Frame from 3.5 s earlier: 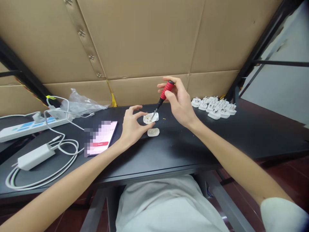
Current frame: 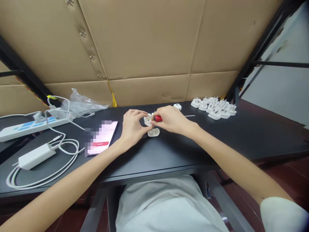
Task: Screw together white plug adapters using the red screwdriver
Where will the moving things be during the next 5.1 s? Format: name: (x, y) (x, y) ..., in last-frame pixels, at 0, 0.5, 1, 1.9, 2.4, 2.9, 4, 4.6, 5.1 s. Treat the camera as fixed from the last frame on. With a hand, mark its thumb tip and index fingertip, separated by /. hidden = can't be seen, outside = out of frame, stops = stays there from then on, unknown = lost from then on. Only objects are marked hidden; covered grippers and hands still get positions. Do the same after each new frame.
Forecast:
red and black screwdriver: (159, 119) (160, 116) (171, 117) (173, 98) (173, 98) (172, 98) (170, 94) stops
right hand: (153, 121)/(156, 125) (157, 120)/(156, 121) (174, 123)/(174, 124) (171, 84)/(173, 103) (171, 86)/(174, 103) (168, 85)/(173, 101) (173, 84)/(168, 79) (170, 85)/(169, 76) (174, 83)/(172, 78)

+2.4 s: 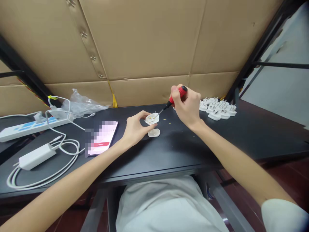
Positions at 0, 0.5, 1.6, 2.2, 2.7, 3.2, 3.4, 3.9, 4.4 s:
right hand: (172, 86)/(175, 103) (169, 85)/(174, 101) (174, 84)/(169, 80) (171, 85)/(169, 76) (174, 83)/(173, 79) (168, 87)/(173, 74) (171, 86)/(168, 80) (163, 90)/(167, 91) (162, 91)/(168, 90)

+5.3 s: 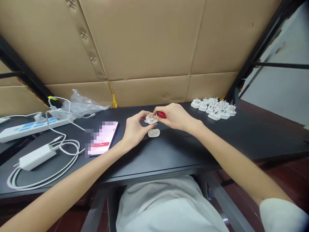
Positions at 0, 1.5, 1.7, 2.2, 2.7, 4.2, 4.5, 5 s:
red and black screwdriver: (163, 115) (162, 117) (163, 116) (161, 116) (162, 116) (171, 117) stops
right hand: (156, 117)/(155, 118) (159, 120)/(156, 119) (159, 119)/(156, 117) (158, 120)/(157, 118) (158, 119)/(158, 120) (173, 124)/(171, 124) (172, 124)/(170, 124) (170, 124)/(166, 123)

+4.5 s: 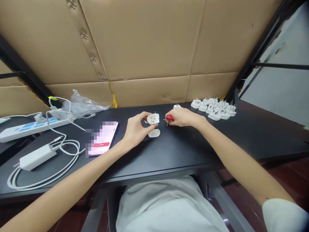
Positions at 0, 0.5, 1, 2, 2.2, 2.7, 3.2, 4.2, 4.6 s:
right hand: (172, 124)/(170, 124) (170, 124)/(166, 123) (167, 124)/(167, 125) (167, 118)/(165, 120) (167, 117)/(167, 119) (169, 119)/(166, 121) (169, 119)/(170, 121) (167, 122)/(165, 122) (168, 123)/(167, 123)

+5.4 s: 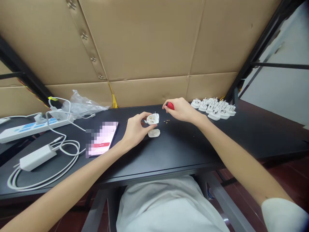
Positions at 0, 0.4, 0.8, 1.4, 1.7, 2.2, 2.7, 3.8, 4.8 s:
red and black screwdriver: (171, 106) (171, 114) (170, 115) (169, 114) (170, 117) (169, 117) (181, 101) (174, 102) (174, 101)
right hand: (167, 109)/(164, 111) (172, 119)/(167, 119) (169, 119)/(170, 120) (169, 118)/(166, 118) (170, 121)/(164, 121) (169, 123)/(166, 123) (178, 83)/(169, 97) (169, 91)/(172, 106) (169, 89)/(173, 106)

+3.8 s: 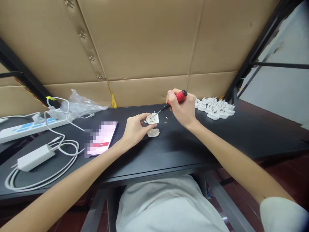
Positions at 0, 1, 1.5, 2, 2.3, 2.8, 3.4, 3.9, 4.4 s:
red and black screwdriver: (173, 101) (174, 100) (172, 99) (167, 95) (169, 97) (170, 96) (167, 95) (170, 95) (170, 94)
right hand: (168, 91)/(172, 106) (168, 88)/(172, 105) (162, 92)/(169, 101) (160, 94)/(169, 84) (166, 93)/(166, 82) (171, 89)/(172, 78) (169, 87)/(171, 77) (171, 86)/(170, 80) (169, 88)/(169, 79)

